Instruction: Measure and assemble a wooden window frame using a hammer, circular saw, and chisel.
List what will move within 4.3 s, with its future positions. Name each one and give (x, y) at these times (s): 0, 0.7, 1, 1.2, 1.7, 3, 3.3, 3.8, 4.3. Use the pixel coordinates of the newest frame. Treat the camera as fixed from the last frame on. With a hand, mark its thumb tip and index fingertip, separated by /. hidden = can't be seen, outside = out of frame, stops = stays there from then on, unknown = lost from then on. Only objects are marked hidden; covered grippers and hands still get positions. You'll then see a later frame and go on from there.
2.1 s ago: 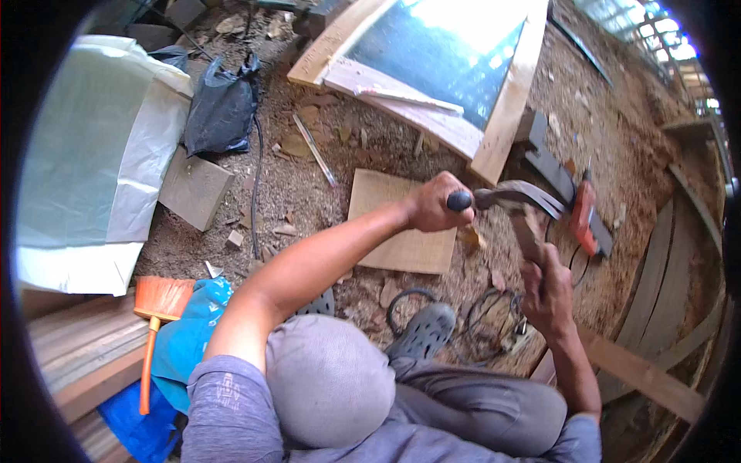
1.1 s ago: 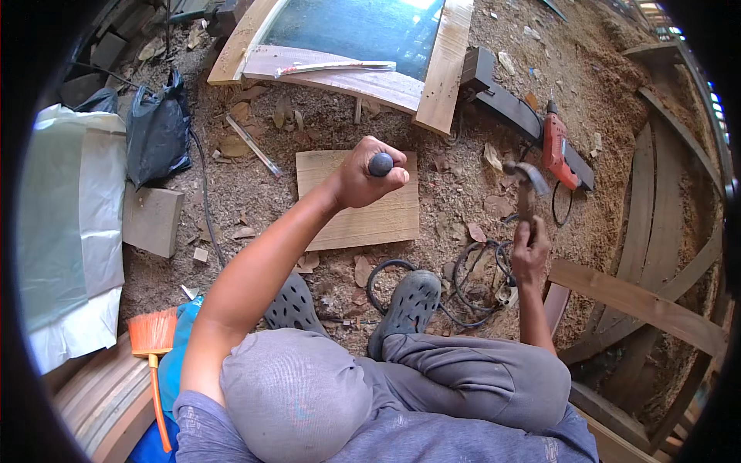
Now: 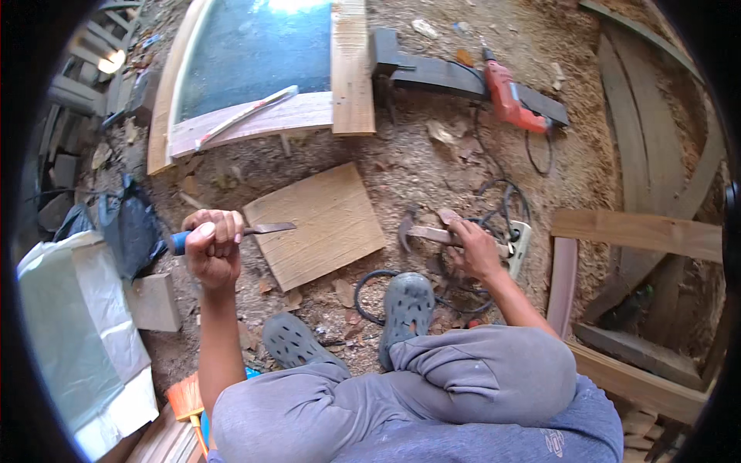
blue-handled chisel: (226, 235) (240, 259) (290, 257) (298, 270) (318, 242) (264, 262) stops
teal patterned cloth bag: (206, 408) (206, 408) (206, 408) (206, 408) (206, 408) (206, 408) (206, 408) (250, 433) (249, 428)
white paper wrapping with glass pane: (83, 341) (83, 341) (83, 341) (83, 341) (83, 341) (67, 394) (89, 393) stops
left hand: (204, 228)/(201, 249) (256, 252)/(247, 269) (318, 269)/(296, 273) (355, 285)/(348, 262) (389, 233)/(384, 233) (125, 331)/(122, 363) (141, 332)/(128, 347) (286, 403)/(256, 396) (238, 370)/(213, 366)
right hand: (450, 247)/(450, 225) (449, 248)/(459, 231) (452, 247)/(462, 232) (443, 244)/(451, 224) (442, 240)/(456, 216) (383, 158)/(357, 127) (399, 163)/(368, 148) (416, 160)/(399, 130) (420, 172)/(405, 140)

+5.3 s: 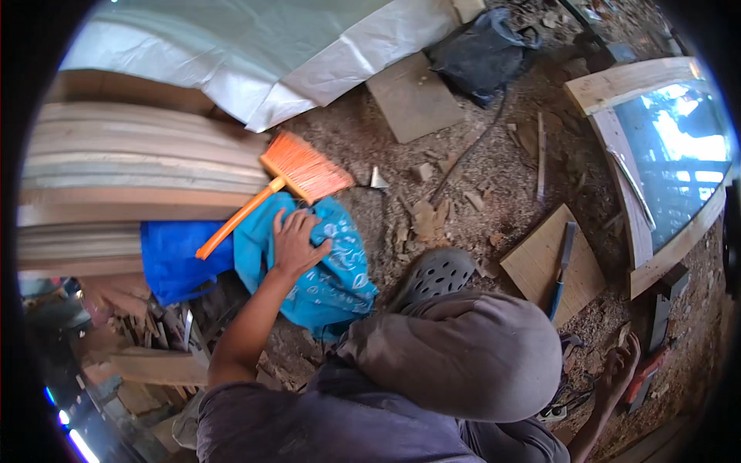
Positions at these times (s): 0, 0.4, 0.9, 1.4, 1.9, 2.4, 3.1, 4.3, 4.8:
orange hand broom: (272, 188) (272, 188) (272, 188) (272, 188) (263, 192) (162, 183) (260, 202) (262, 188) (262, 188)
teal patterned cloth bag: (307, 269) (315, 265) (302, 265) (316, 257) stops
white paper wrapping with glass pane: (255, 49) (255, 49) (255, 49) (255, 49) (255, 49) (255, 49) (255, 49) (302, 20) (320, 29)
left hand: (329, 241)/(316, 222) (337, 232)/(320, 216) (330, 243)/(312, 229) (269, 211)/(257, 199) (235, 224)/(224, 212) (131, 248)/(122, 237) (220, 228)/(218, 215) (366, 131)/(378, 116) (340, 144)/(349, 131)
right hand: (614, 351)/(629, 334) (607, 350)/(622, 332) (608, 343)/(620, 327) (611, 327)/(622, 312) (609, 314)/(619, 297) (611, 308)/(622, 292) (622, 325)/(633, 309) (626, 346)/(638, 333) (627, 331)/(638, 318)

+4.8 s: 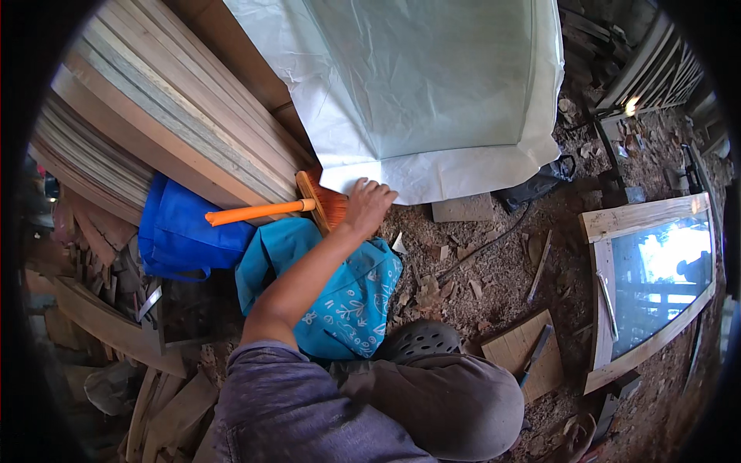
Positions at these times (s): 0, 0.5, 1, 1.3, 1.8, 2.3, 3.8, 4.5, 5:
white paper wrapping with glass pane: (423, 93) (417, 64) (434, 63) (436, 39) (423, 37) (545, 151) stops
dry yellowish leaf: hidden hidden hidden hidden hidden hidden (570, 428) (570, 418) (550, 424)
left hand: (382, 198)/(394, 190) (310, 115)/(265, 120) (400, 126)/(377, 110) (409, 148)/(367, 129) (429, 154)/(420, 130) (433, 248)/(448, 229) (591, 237)/(592, 258) (486, 408)/(490, 417) (493, 398)/(500, 411)
right hand: (579, 419)/(590, 409) (576, 422)/(591, 412) (574, 427)/(589, 416) (584, 419)/(599, 407) (596, 409)/(610, 396) (576, 427)/(588, 417) (503, 421)/(511, 416) (557, 421)/(564, 425) (548, 441)/(551, 441)

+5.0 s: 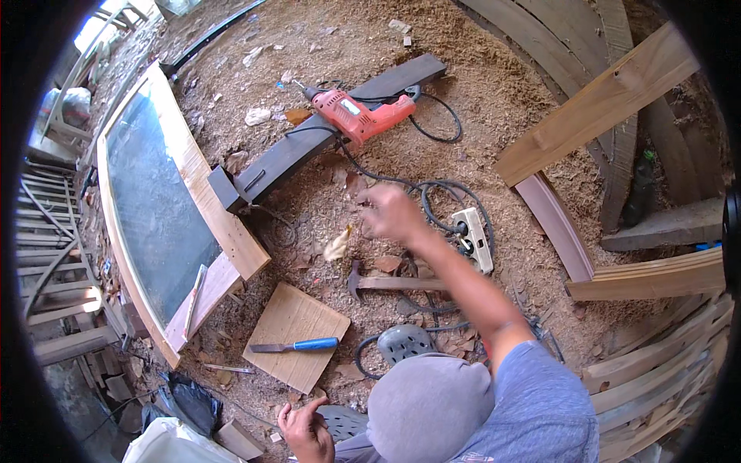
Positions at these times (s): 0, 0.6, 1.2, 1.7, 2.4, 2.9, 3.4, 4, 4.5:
blue-handled chisel: (294, 345) (294, 345) (294, 345) (294, 345) (299, 338) (260, 341) (221, 347) (276, 339) (253, 375)
small wooden peg: hidden hidden hidden (312, 341) (307, 357) (307, 354) (287, 356) stops
left hand: (315, 418)/(326, 398) (304, 404)/(309, 383) (232, 419)/(238, 389) (306, 376)/(296, 352) (312, 366)/(308, 362) (309, 360)/(308, 358) (295, 361)/(291, 360) (292, 360)/(291, 357) (299, 361)/(298, 359)
right hand: (368, 206)/(368, 196) (455, 88)/(448, 76) (472, 118)/(470, 112) (313, 331)/(310, 327) (330, 338)/(326, 325) (268, 343)/(246, 314) (198, 312)/(193, 333) (290, 296)/(272, 322) (266, 363)/(262, 370)

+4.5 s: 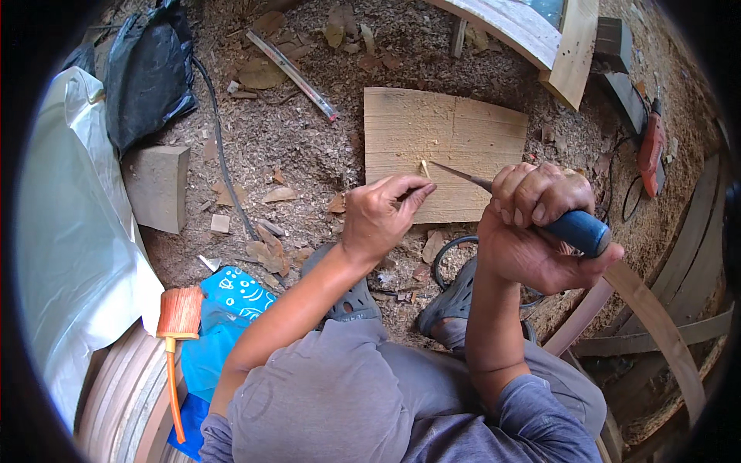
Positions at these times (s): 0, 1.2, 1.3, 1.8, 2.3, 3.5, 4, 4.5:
claw hammer with wooden handle: (542, 230) (542, 230) (542, 230) (542, 230) (542, 230) (547, 218) (577, 232) (590, 238)
blue-handled chisel: (515, 199) (492, 180) (509, 190) (483, 181) (417, 117) (419, 162) stops
small wooden peg: (425, 169) (425, 172) (425, 170) (424, 169) (329, 137) (527, 34) (526, 30) (525, 27)
left hand: (429, 188)/(423, 181) (430, 188)/(422, 183) (428, 187)/(420, 182) (429, 181)/(421, 176) (310, 144)/(316, 131) (552, 40)/(540, 28) (541, 47)/(542, 25) (543, 43)/(545, 28)
right hand: (626, 270)/(546, 220) (633, 241)/(531, 208) (643, 269)/(544, 229) (615, 252)/(512, 207) (419, 95)/(431, 104) (543, 244)/(556, 224) (571, 256)/(576, 246) (582, 259)/(583, 250)

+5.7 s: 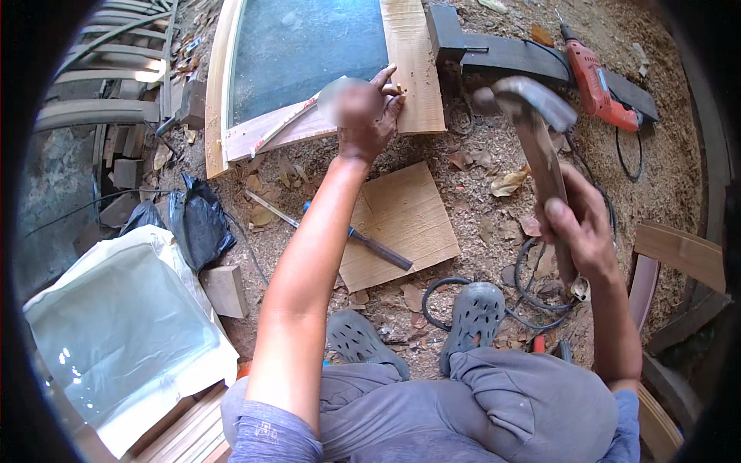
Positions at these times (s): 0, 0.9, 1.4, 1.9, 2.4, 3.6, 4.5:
claw hammer with wooden handle: (541, 156) (460, 53) (467, 41) (475, 84) (467, 71) (524, 167) (539, 173)
red electric drill: (594, 86) (594, 86) (594, 86) (594, 86) (594, 86) (594, 86) (639, 146)
left hand: (405, 97)/(397, 68) (406, 98)/(382, 58) (401, 98)/(380, 62) (369, 116)/(368, 103) (368, 117)/(368, 106) (363, 118)/(361, 107) (384, 105)/(402, 96)
right hand: (546, 195)/(535, 177) (486, 100)/(487, 87) (493, 98)/(496, 78) (493, 121)/(497, 101) (489, 120)/(492, 101) (539, 188)/(542, 163) (626, 130)/(649, 143)

